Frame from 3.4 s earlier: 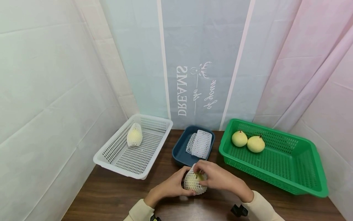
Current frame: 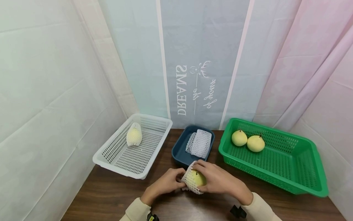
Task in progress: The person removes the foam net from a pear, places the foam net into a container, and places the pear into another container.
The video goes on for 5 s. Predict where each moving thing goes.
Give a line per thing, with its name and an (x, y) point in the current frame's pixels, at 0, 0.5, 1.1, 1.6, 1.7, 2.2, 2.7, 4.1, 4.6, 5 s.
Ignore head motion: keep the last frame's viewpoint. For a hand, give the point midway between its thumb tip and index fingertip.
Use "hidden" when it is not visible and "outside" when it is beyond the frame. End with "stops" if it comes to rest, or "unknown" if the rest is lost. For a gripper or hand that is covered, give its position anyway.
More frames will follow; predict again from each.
yellow pear: (196, 179) (196, 177) (196, 176) (196, 174) (196, 174) (196, 172) (197, 169) (201, 158) (205, 155) (209, 152)
white foam net: (190, 181) (189, 179) (188, 179) (188, 178) (188, 178) (188, 178) (189, 178) (189, 173) (188, 168) (186, 163)
left hand: (192, 184) (189, 182) (188, 182) (189, 182) (189, 181) (190, 181) (191, 180) (188, 175) (185, 170) (183, 166)
right hand: (197, 181) (196, 180) (196, 178) (196, 177) (196, 177) (195, 174) (196, 172) (202, 161) (206, 157) (210, 153)

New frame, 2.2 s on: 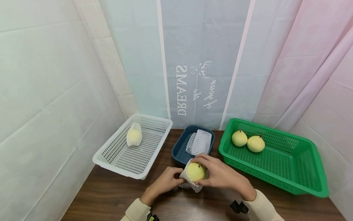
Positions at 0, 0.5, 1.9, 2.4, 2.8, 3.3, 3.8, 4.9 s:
yellow pear: (196, 172) (197, 169) (201, 159) (206, 155) (209, 152) (215, 148) (220, 145) (233, 138)
white foam net: (189, 179) (189, 179) (189, 173) (188, 168) (186, 163) (185, 159) (185, 155) (189, 147)
left hand: (190, 181) (191, 180) (188, 175) (186, 171) (183, 166) (182, 164) (182, 162) (186, 155)
right hand: (195, 174) (196, 172) (202, 161) (206, 157) (210, 153) (216, 150) (222, 146) (234, 138)

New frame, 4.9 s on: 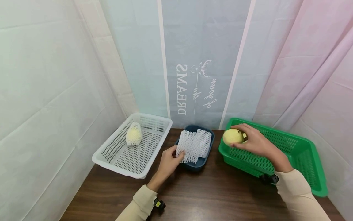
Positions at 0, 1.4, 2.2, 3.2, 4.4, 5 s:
yellow pear: (233, 138) (252, 132) (263, 133) (272, 139) (274, 145) (274, 147)
left hand: (186, 155) (188, 147) (187, 141) (189, 143) (198, 152) (199, 154)
right hand: (234, 138) (254, 131) (265, 130) (277, 136) (280, 143) (278, 146)

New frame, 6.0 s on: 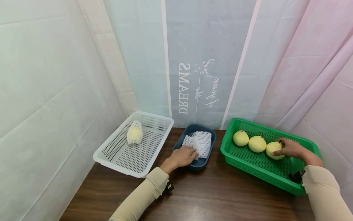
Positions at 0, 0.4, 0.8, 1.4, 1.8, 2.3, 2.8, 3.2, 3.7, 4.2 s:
left hand: (200, 153) (200, 153) (200, 153) (198, 153) (198, 152) (197, 148) (193, 149) (192, 148) (190, 146) (188, 143)
right hand: (280, 148) (280, 148) (279, 148) (278, 142) (274, 138) (263, 135) (251, 135) (239, 137) (221, 141) (204, 142)

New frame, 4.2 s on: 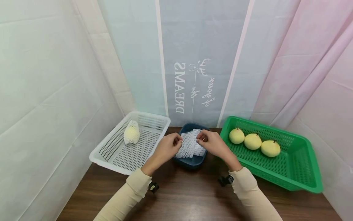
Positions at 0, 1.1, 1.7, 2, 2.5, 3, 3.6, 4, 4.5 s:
left hand: (184, 142) (172, 132) (163, 124) (160, 123) (153, 122) (147, 123) (140, 124) (135, 123) (134, 126)
right hand: (200, 141) (175, 145) (168, 144) (166, 143) (164, 143) (162, 142) stops

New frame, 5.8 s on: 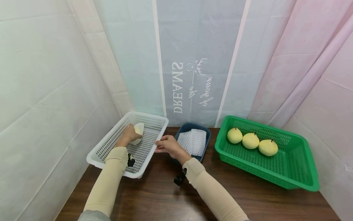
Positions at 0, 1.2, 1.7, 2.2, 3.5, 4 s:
pear wrapped in foam net: (135, 133) (136, 132) (137, 131) (139, 128) (147, 124) (152, 123)
left hand: (137, 132) (137, 132) (139, 130) (140, 129) (149, 124) (155, 124)
right hand: (157, 143) (157, 143) (157, 143) (157, 143) (163, 137) (166, 133)

